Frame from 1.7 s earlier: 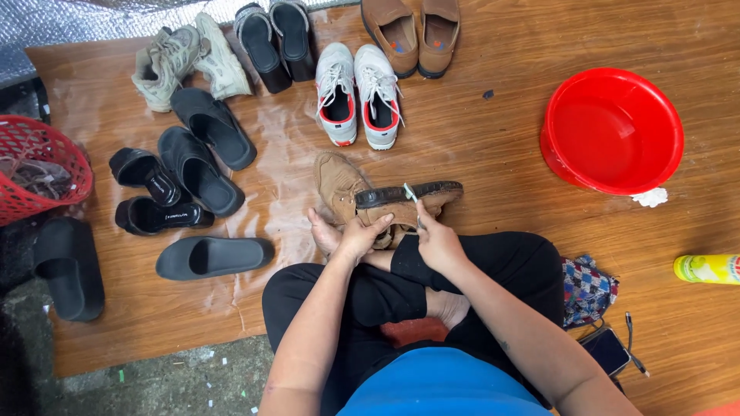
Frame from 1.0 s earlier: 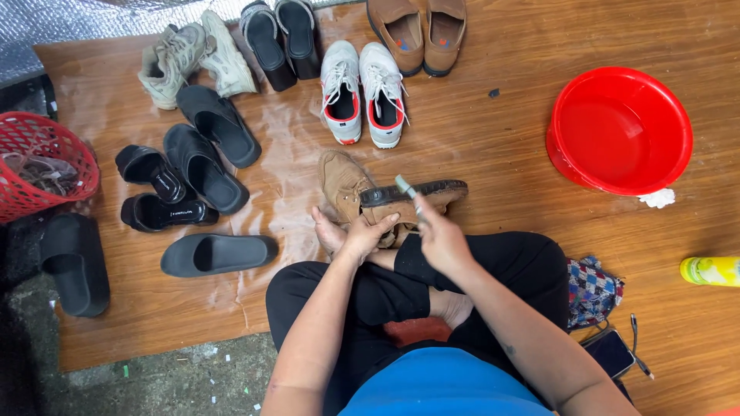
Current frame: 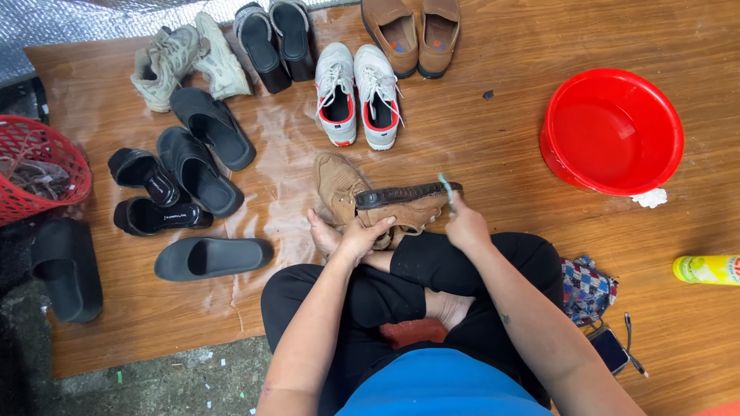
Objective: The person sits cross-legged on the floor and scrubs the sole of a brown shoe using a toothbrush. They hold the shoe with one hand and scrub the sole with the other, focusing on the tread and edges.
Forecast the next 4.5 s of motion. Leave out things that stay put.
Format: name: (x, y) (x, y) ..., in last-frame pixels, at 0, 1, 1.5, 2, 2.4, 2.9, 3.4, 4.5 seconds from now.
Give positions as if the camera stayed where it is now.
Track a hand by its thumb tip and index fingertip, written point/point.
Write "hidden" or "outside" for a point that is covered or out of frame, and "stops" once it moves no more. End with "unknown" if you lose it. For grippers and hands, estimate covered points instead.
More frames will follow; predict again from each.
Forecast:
pale green toothbrush: (449, 192) (421, 195) (418, 194) (421, 196) (404, 200) (402, 201) (420, 196) (468, 189)
right hand: (450, 223)/(451, 196) (430, 229)/(422, 193) (427, 229)/(418, 193) (431, 231)/(422, 195) (421, 235)/(407, 202) (420, 234)/(405, 203) (433, 228)/(421, 195) (471, 221)/(471, 190)

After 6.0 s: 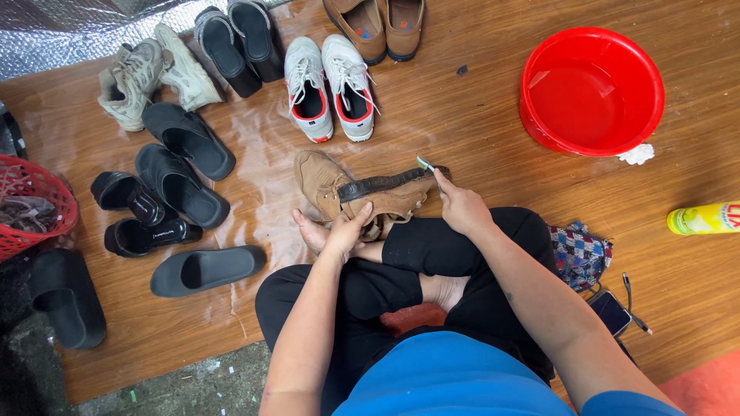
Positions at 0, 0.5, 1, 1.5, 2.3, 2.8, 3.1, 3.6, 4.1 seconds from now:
pale green toothbrush: (432, 170) (438, 170) (414, 190) (398, 185) (364, 189) (381, 184) (457, 161) (444, 167) (477, 132)
left hand: (376, 200)/(368, 212) (371, 200)/(368, 214) (375, 197)/(372, 210) (375, 198)/(368, 214) (379, 198)/(373, 215) (385, 198)/(375, 212) (384, 199)/(371, 207) (422, 214)/(416, 176) (434, 197)/(420, 173)
right hand: (445, 197)/(437, 172) (451, 198)/(441, 169) (433, 219)/(418, 189) (410, 220)/(400, 184) (389, 216)/(371, 187) (401, 213)/(385, 183) (468, 194)/(462, 161) (448, 184)/(448, 164) (472, 154)/(478, 140)

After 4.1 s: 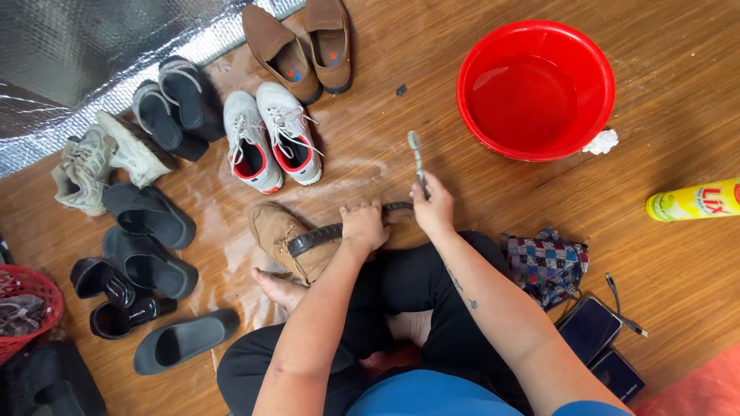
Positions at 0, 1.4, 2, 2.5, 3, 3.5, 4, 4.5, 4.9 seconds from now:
brown lace-up shoe with dark sole: (341, 236) (320, 251) (318, 259) (319, 258) (321, 256) (324, 253) (331, 252) (341, 253) (335, 243)
pale green toothbrush: (417, 162) (388, 195) (337, 236) (349, 229) (349, 225) (311, 289) (348, 248) (365, 239) (362, 236)
left hand: (393, 231)/(376, 207) (320, 265)/(295, 247) (322, 276)/(299, 255) (320, 278)/(298, 256) (322, 275)/(299, 255) (327, 277)/(304, 255) (328, 281)/(313, 252) (318, 282)/(295, 248) (298, 264)/(305, 252)
right hand: (417, 186)/(421, 169) (402, 218)/(397, 200) (351, 260)/(352, 252) (360, 252)/(363, 245) (358, 244)/(360, 238) (329, 299)/(329, 287) (362, 263)/(359, 258) (376, 258)/(380, 253) (373, 254)/(376, 246)

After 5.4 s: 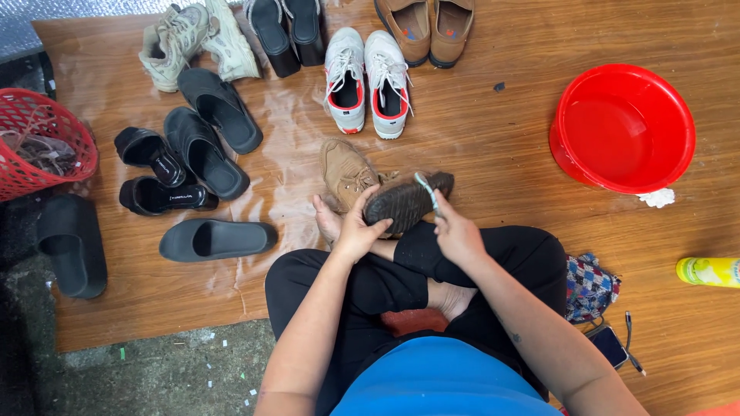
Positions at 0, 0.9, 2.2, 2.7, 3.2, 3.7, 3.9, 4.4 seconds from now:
pale green toothbrush: (430, 192) (401, 215) (382, 202) (415, 192) (436, 189) (435, 185) (402, 189) (413, 180)
left hand: (390, 221)/(376, 184) (387, 213)/(374, 179) (388, 212)/(374, 182) (369, 198)/(351, 188) (371, 198)/(347, 188) (371, 206)/(347, 195) stops
right hand: (439, 222)/(435, 192) (423, 235)/(411, 212) (407, 229)/(388, 204) (427, 224)/(421, 192) (444, 217)/(440, 188) (446, 214)/(437, 184) (417, 222)/(407, 191) (426, 212)/(415, 181)

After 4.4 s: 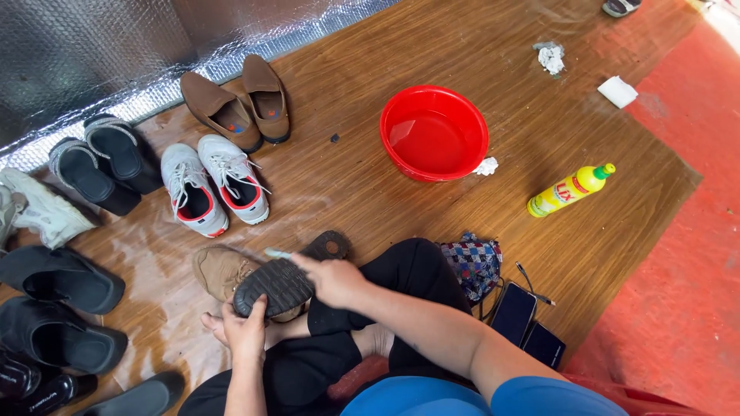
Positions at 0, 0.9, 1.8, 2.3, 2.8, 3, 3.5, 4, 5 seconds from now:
brown lace-up shoe with dark sole: (289, 277) (290, 274) (293, 269) (285, 263) (282, 262) (284, 264) (285, 264) (290, 265) (292, 265)
pale green toothbrush: (286, 255) (312, 247) (291, 266) (285, 276) (288, 279) (324, 237) (322, 239) (321, 238) (315, 250)
left hand: (262, 295)/(239, 298) (260, 295)/(242, 297) (265, 289)/(247, 288) (252, 286)/(248, 294) (250, 285)/(245, 290) (253, 286)/(245, 289) (259, 286)/(247, 288) (268, 289)/(252, 289) (270, 292)/(253, 289)
right hand: (311, 277)/(289, 255) (339, 270)/(313, 247) (320, 283)/(300, 264) (314, 292)/(293, 277) (318, 294)/(301, 280) (345, 255)/(329, 237) (346, 256)/(328, 239) (346, 257)/(325, 241) (345, 260)/(324, 252)

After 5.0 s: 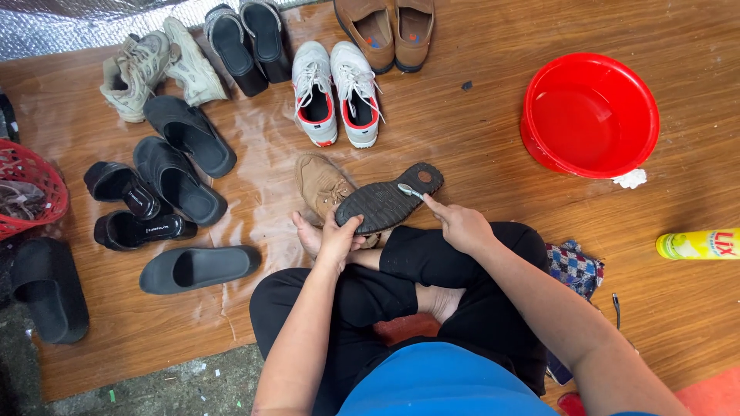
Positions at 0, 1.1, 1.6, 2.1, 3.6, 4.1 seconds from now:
brown lace-up shoe with dark sole: (387, 200) (385, 202) (390, 202) (404, 217) (380, 194) (385, 209)
pale green toothbrush: (417, 194) (410, 191) (404, 196) (400, 201) (422, 183) (402, 200)
left hand: (360, 217)/(343, 207) (363, 221)/(344, 214) (370, 219)/(349, 206) (378, 234)/(364, 204) (351, 204)/(350, 220) (361, 244)/(336, 228)
right hand: (444, 216)/(425, 199) (436, 212)/(419, 194) (429, 218)/(414, 198) (418, 233)/(405, 209) (435, 217)/(428, 190) (420, 225)/(410, 203)

